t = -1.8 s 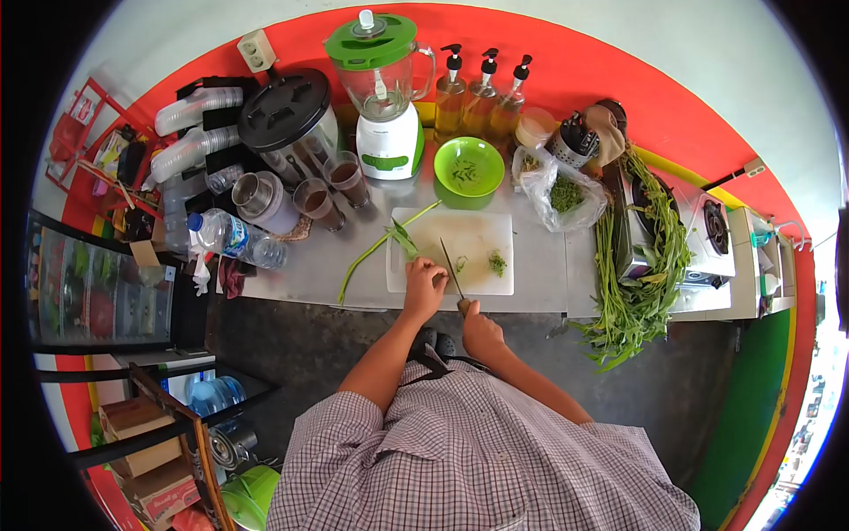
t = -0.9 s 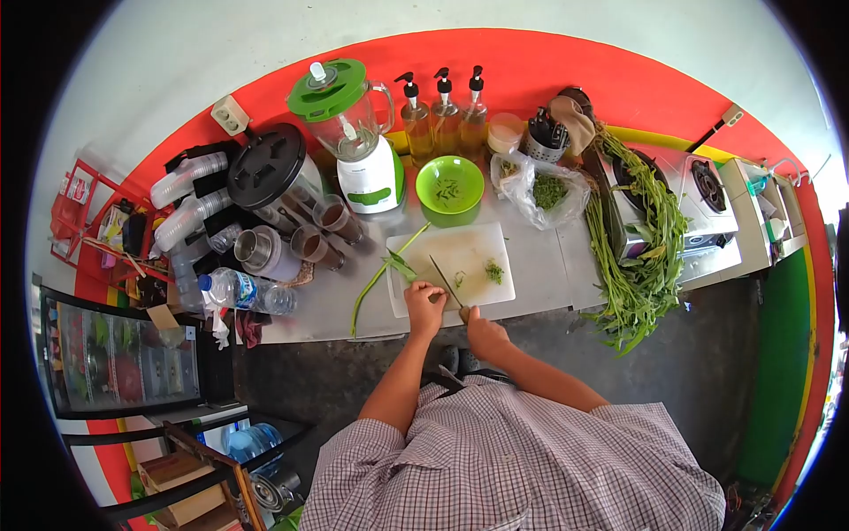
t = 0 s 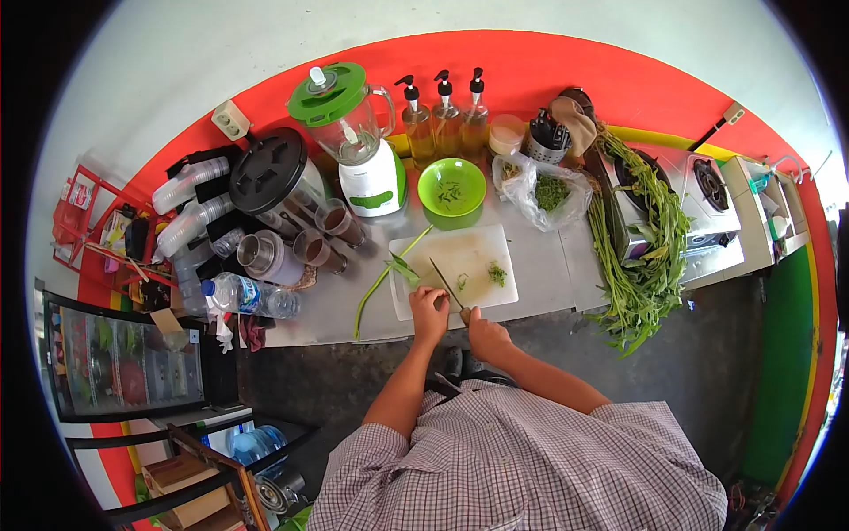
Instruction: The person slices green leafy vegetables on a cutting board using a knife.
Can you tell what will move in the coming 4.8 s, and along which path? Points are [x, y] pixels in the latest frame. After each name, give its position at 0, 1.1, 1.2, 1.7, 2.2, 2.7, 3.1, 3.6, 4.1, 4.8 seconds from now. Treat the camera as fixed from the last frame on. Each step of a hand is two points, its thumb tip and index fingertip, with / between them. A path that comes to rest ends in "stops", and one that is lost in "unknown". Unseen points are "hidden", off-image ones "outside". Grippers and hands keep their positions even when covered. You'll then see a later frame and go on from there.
kitchen knife with wooden handle: [451, 292] [480, 295] [492, 290] [487, 298] [509, 295] [493, 284] [482, 292] [490, 301] [489, 300] [474, 296]
long pointed green leaf: [403, 271] [403, 271] [403, 271] [403, 271] [405, 270] [403, 274] [423, 292] [418, 285] [449, 292] [421, 297]
left hand: [446, 299]/[445, 293] [432, 304]/[438, 301] [431, 305]/[437, 302] [429, 301]/[433, 291] [419, 288]/[412, 278] [410, 292]/[405, 283] [414, 284]/[414, 285] [418, 293]/[420, 291] [448, 298]/[443, 292] [451, 310]/[451, 300]
right hand: [478, 342]/[480, 318] [499, 339]/[504, 324] [507, 335]/[512, 322] [499, 343]/[509, 323] [513, 342]/[523, 323] [497, 334]/[509, 311] [493, 339]/[501, 318] [498, 347]/[508, 327] [495, 346]/[504, 328] [479, 332]/[491, 325]

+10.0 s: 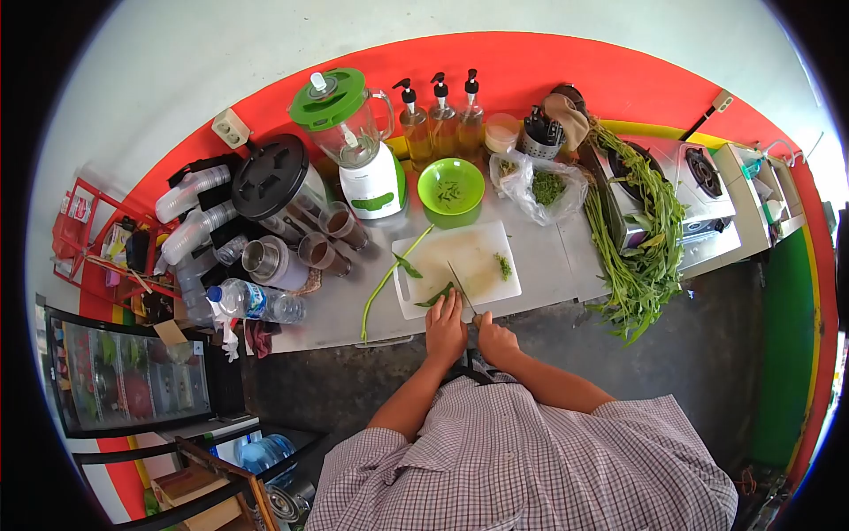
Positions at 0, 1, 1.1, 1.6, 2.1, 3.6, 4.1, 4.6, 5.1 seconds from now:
kitchen knife with wooden handle: [466, 295] [461, 291] [463, 295] [463, 298] [479, 286] [461, 300] [488, 273] [495, 280] [502, 279]
long pointed green leaf: [436, 296] [436, 296] [436, 297] [435, 297] [438, 296] [408, 312] [407, 308] [410, 296] [420, 279]
left hand: [459, 320]/[457, 293] [459, 323]/[457, 294] [461, 324]/[456, 293] [464, 332]/[456, 291] [456, 325]/[458, 293] [415, 307]/[414, 306] [415, 307]/[414, 305] [412, 297]/[412, 296] [429, 278]/[428, 276]
right hand: [483, 332]/[489, 322] [479, 329]/[487, 319] [478, 332]/[486, 321] [480, 334]/[486, 324] [488, 327]/[499, 315] [468, 340]/[481, 324] [486, 313]/[500, 303] [505, 320]/[515, 304] [501, 316]/[513, 302]

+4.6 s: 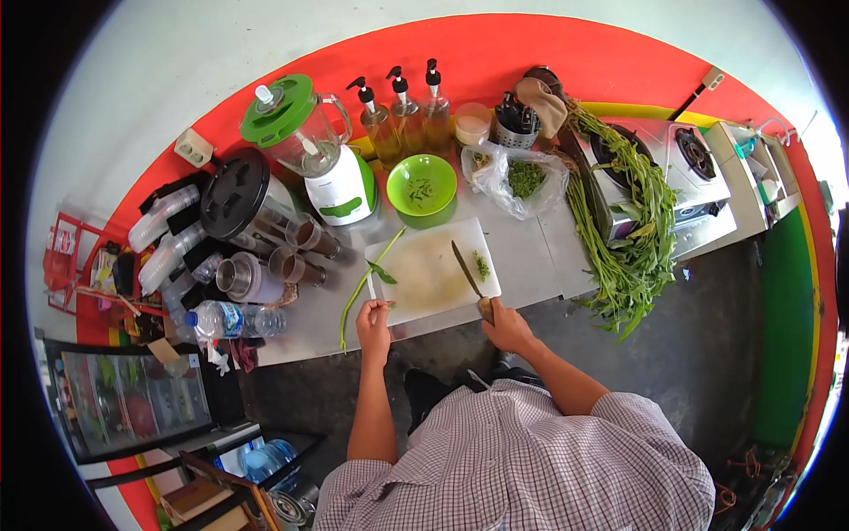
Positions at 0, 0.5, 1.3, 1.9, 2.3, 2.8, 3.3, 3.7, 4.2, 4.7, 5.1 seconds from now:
kitchen knife with wooden handle: [472, 281] [479, 280] [455, 292] [457, 296] [453, 289] [455, 293] [453, 294] [452, 294] [448, 289] stops
long pointed green leaf: [383, 305] [392, 287] [441, 290] [438, 288] [437, 289] [437, 286] [437, 287] [436, 291] stops
left hand: [385, 306]/[385, 305] [401, 285]/[400, 283] [447, 292]/[443, 288] [440, 301]/[444, 295] [440, 301]/[444, 294] [439, 298]/[443, 292] [438, 297]/[440, 290] stops
right hand: [485, 323]/[495, 305] [480, 320]/[493, 303] [466, 332]/[479, 318] [480, 336]/[485, 321] [480, 333]/[483, 310] [478, 337]/[483, 316] [473, 344]/[478, 321] [471, 343]/[476, 321] [469, 340]/[474, 315] stops

